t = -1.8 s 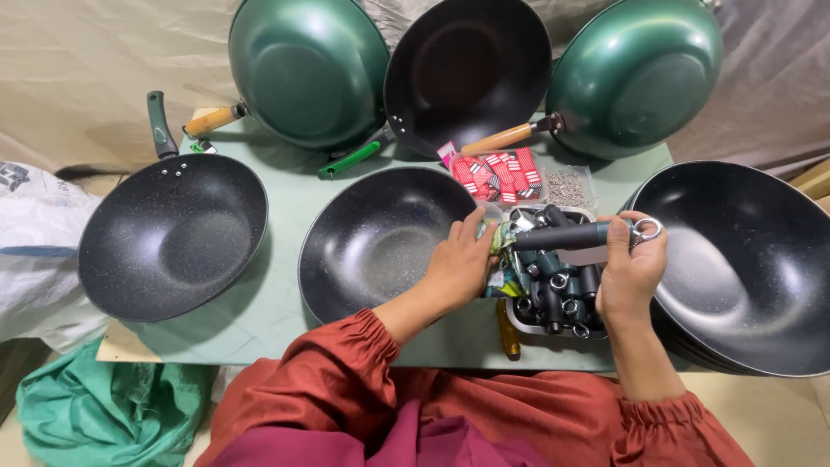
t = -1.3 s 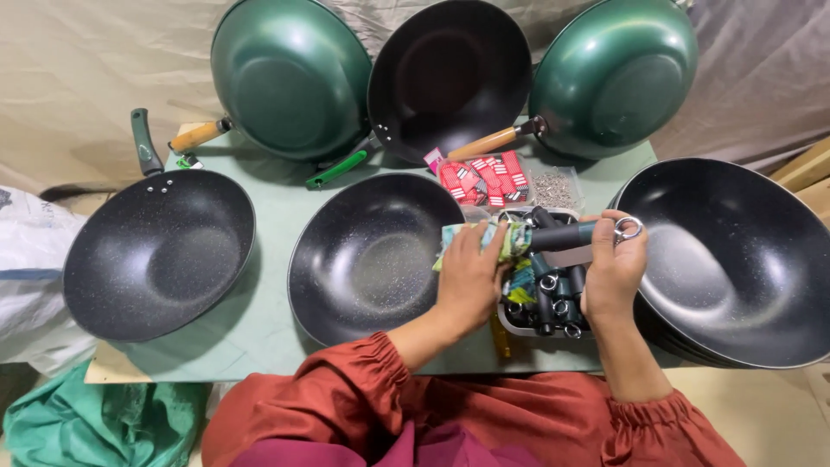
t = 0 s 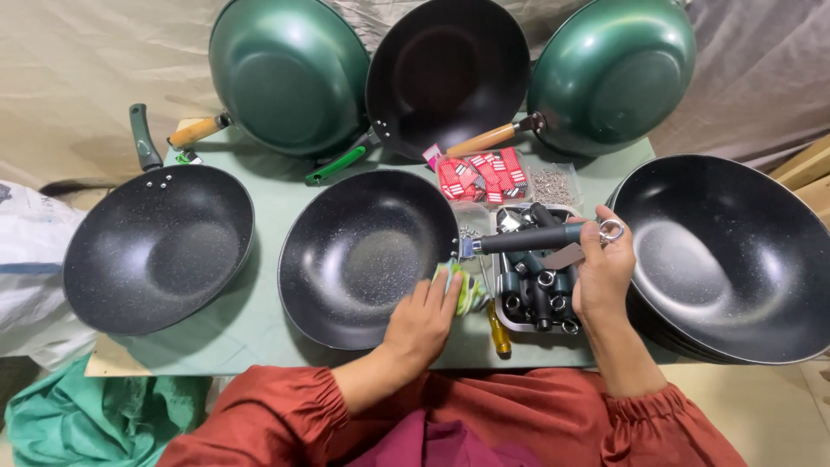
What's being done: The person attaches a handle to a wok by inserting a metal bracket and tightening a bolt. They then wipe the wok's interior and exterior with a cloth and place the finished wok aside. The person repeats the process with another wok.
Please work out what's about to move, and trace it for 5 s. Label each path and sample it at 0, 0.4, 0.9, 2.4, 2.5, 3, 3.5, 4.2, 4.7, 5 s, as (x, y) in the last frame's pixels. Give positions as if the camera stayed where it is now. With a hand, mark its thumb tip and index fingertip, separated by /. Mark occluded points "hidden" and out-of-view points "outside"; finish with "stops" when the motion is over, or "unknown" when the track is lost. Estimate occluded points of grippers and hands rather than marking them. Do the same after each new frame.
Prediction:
green wok with black interior and dark ring-tipped handle: (368, 259) (372, 264) (368, 297) (395, 253) (392, 253) (401, 256) (397, 256) stops
green and white patterned cloth: (463, 287) (430, 327) (398, 258) (384, 262) (388, 244) (323, 233) (419, 215) (355, 180) (330, 280) (396, 281)
left hand: (446, 294)/(460, 269) (404, 339)/(410, 311) (360, 276)/(378, 244) (402, 305)/(403, 256) (406, 276)/(408, 233) (329, 240)/(312, 230) (436, 251)/(438, 210) (352, 185)/(352, 186) (347, 301)/(314, 280) (417, 321)/(410, 270)
right hand: (591, 220)/(604, 206) (595, 220)/(600, 202) (544, 262)/(541, 200) (530, 212)/(539, 207) (528, 212)/(537, 205) (526, 209)/(536, 209) (529, 212)/(539, 207) (520, 210)/(533, 203) (516, 204)/(527, 203) (514, 212)/(527, 207)

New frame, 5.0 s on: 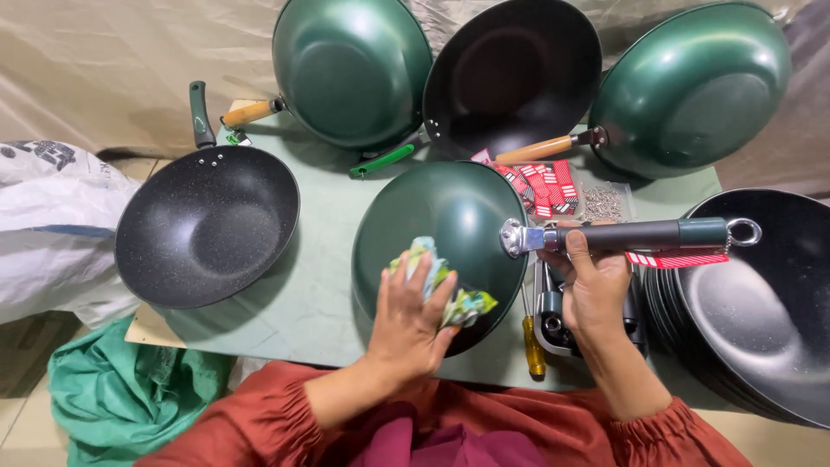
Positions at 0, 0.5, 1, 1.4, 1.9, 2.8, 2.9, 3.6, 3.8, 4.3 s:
green and white patterned cloth: (441, 283) (511, 197) (520, 261) (504, 246) (477, 165) (380, 300) (398, 311) (367, 217) (399, 245) (511, 216)
left hand: (458, 327)/(457, 274) (528, 219)/(518, 203) (511, 301)/(546, 279) (517, 283)/(522, 250) (466, 161)/(471, 160) (399, 317)/(363, 298) (428, 339)/(384, 305) (378, 228)/(360, 224) (409, 265)/(390, 236) (518, 245)/(526, 211)
right hand: (571, 229)/(585, 226) (581, 226)/(586, 221) (582, 231)/(593, 231) (584, 233)/(593, 225) (574, 233)/(589, 223) (579, 229)/(584, 222) (578, 230)/(587, 223) (582, 234)/(596, 228) (586, 231)/(602, 227) (589, 235)/(599, 228)

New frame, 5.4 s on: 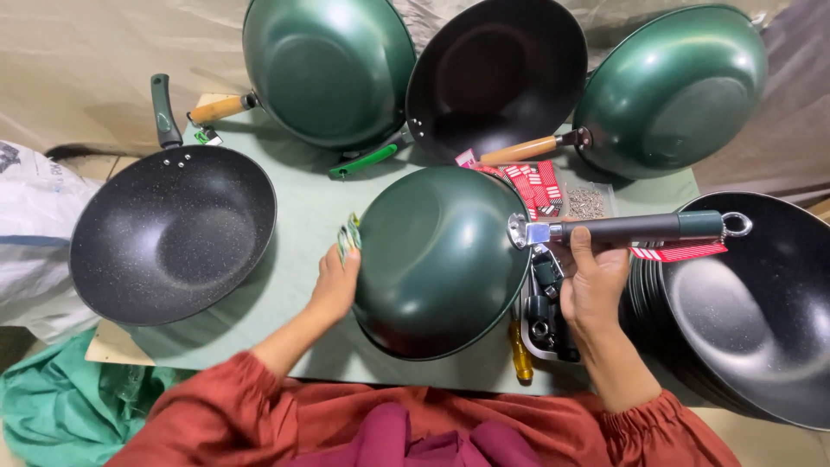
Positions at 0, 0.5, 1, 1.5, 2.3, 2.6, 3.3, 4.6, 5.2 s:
green wok with black interior and dark ring-tipped handle: (441, 262) (439, 260) (425, 243) (430, 242) (421, 231) (418, 240) (429, 249) (429, 247) (432, 257)
green and white patterned cloth: (349, 237) (469, 259) (580, 222) (716, 236) (718, 226) (735, 228) (548, 224) (520, 259) (538, 200)
left hand: (354, 245)/(341, 244) (486, 303)/(482, 249) (581, 245)/(579, 202) (697, 233)/(715, 208) (711, 228)/(721, 211) (722, 231)/(702, 225) (524, 227)/(545, 212) (514, 295)/(534, 269) (529, 200)/(523, 192)
right hand: (578, 229)/(599, 224) (580, 232)/(596, 232) (558, 269)/(570, 228) (566, 270)/(580, 232) (571, 353)/(588, 321) (566, 254)/(584, 220) (571, 235)/(577, 214) (561, 235)/(571, 232) (566, 233)/(574, 228)

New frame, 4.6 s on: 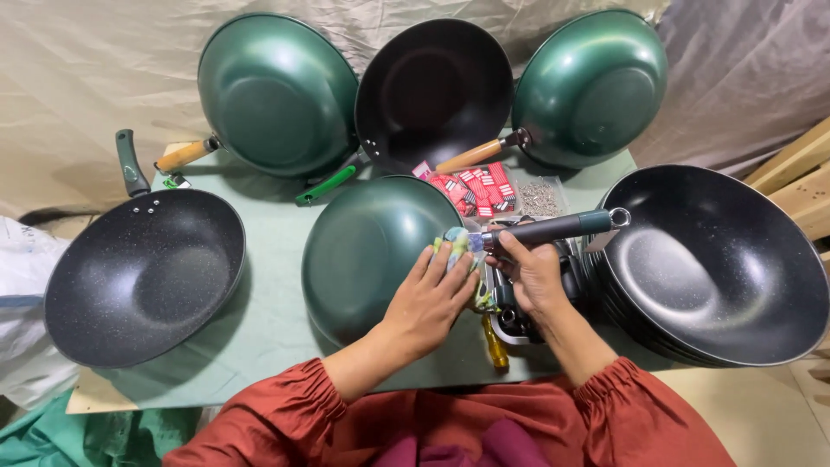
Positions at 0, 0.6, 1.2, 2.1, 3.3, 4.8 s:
green and white patterned cloth: (463, 259) (480, 204) (460, 288) (456, 219) (306, 282) (354, 185)
left hand: (464, 294)/(477, 266) (470, 205)/(466, 199) (451, 311)/(464, 286) (452, 224)/(444, 205) (320, 301)/(295, 296) (344, 194)/(347, 195)
right hand: (501, 232)/(511, 228) (507, 229)/(514, 224) (510, 227)/(505, 222) (499, 226)/(512, 217) (500, 224)/(514, 221) (503, 218)/(521, 215)

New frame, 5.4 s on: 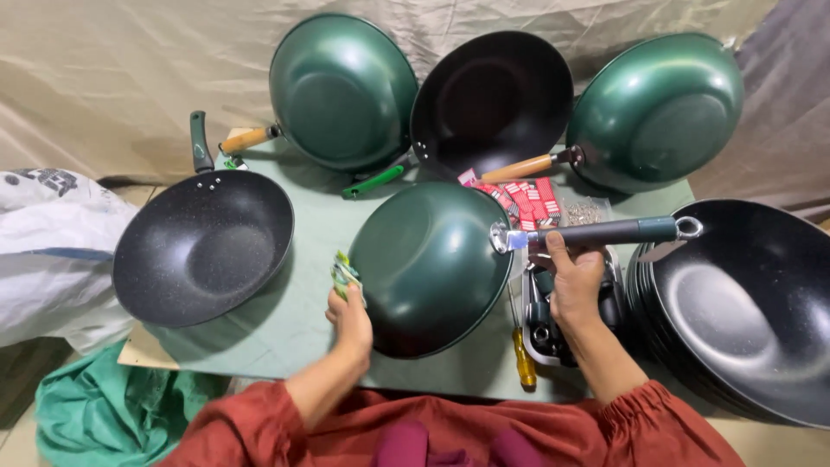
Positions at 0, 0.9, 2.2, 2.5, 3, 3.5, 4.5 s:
green and white patterned cloth: (345, 276) (436, 227) (504, 219) (494, 197) (394, 192) (342, 279) (528, 233)
left hand: (353, 284)/(340, 286) (444, 243)/(444, 212) (499, 220)/(497, 206) (488, 197)/(485, 191) (386, 199)/(384, 200) (349, 294)/(344, 295) (524, 253)/(529, 230)

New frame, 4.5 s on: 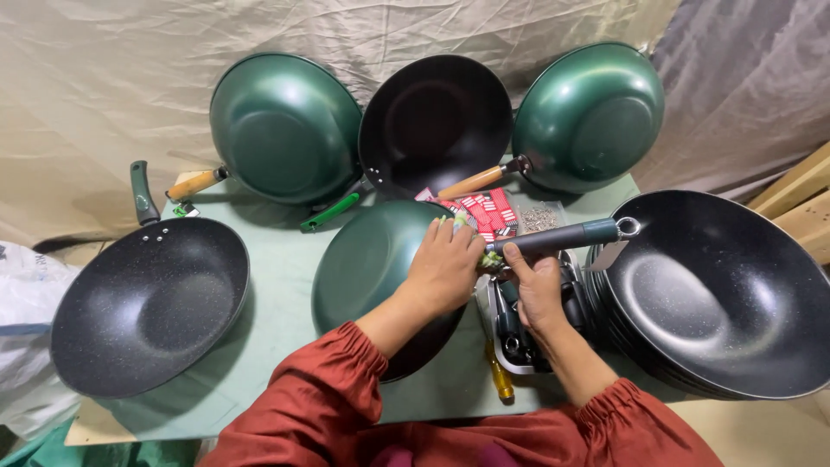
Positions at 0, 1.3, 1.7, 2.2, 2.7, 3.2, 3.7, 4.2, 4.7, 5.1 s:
green and white patterned cloth: (477, 243) (515, 247) (586, 227) (617, 209) (628, 229) (512, 247) (465, 306) (393, 214) (311, 288) (351, 334)
left hand: (477, 262)/(478, 239) (519, 252)/(511, 224) (586, 228)/(586, 206) (642, 236)/(641, 238) (620, 237)/(606, 223) (505, 266)/(498, 231) (465, 343)/(474, 314) (387, 224)/(385, 210) (318, 298)/(307, 296) (384, 354)/(341, 329)
right hand: (507, 246)/(523, 242) (592, 236)/(532, 219) (582, 236)/(540, 215) (545, 255)/(534, 232) (527, 267)/(536, 239) (508, 265)/(534, 233) (524, 251)/(541, 231) (521, 250)/(529, 243) (521, 248)/(535, 244) (527, 251)/(529, 244)

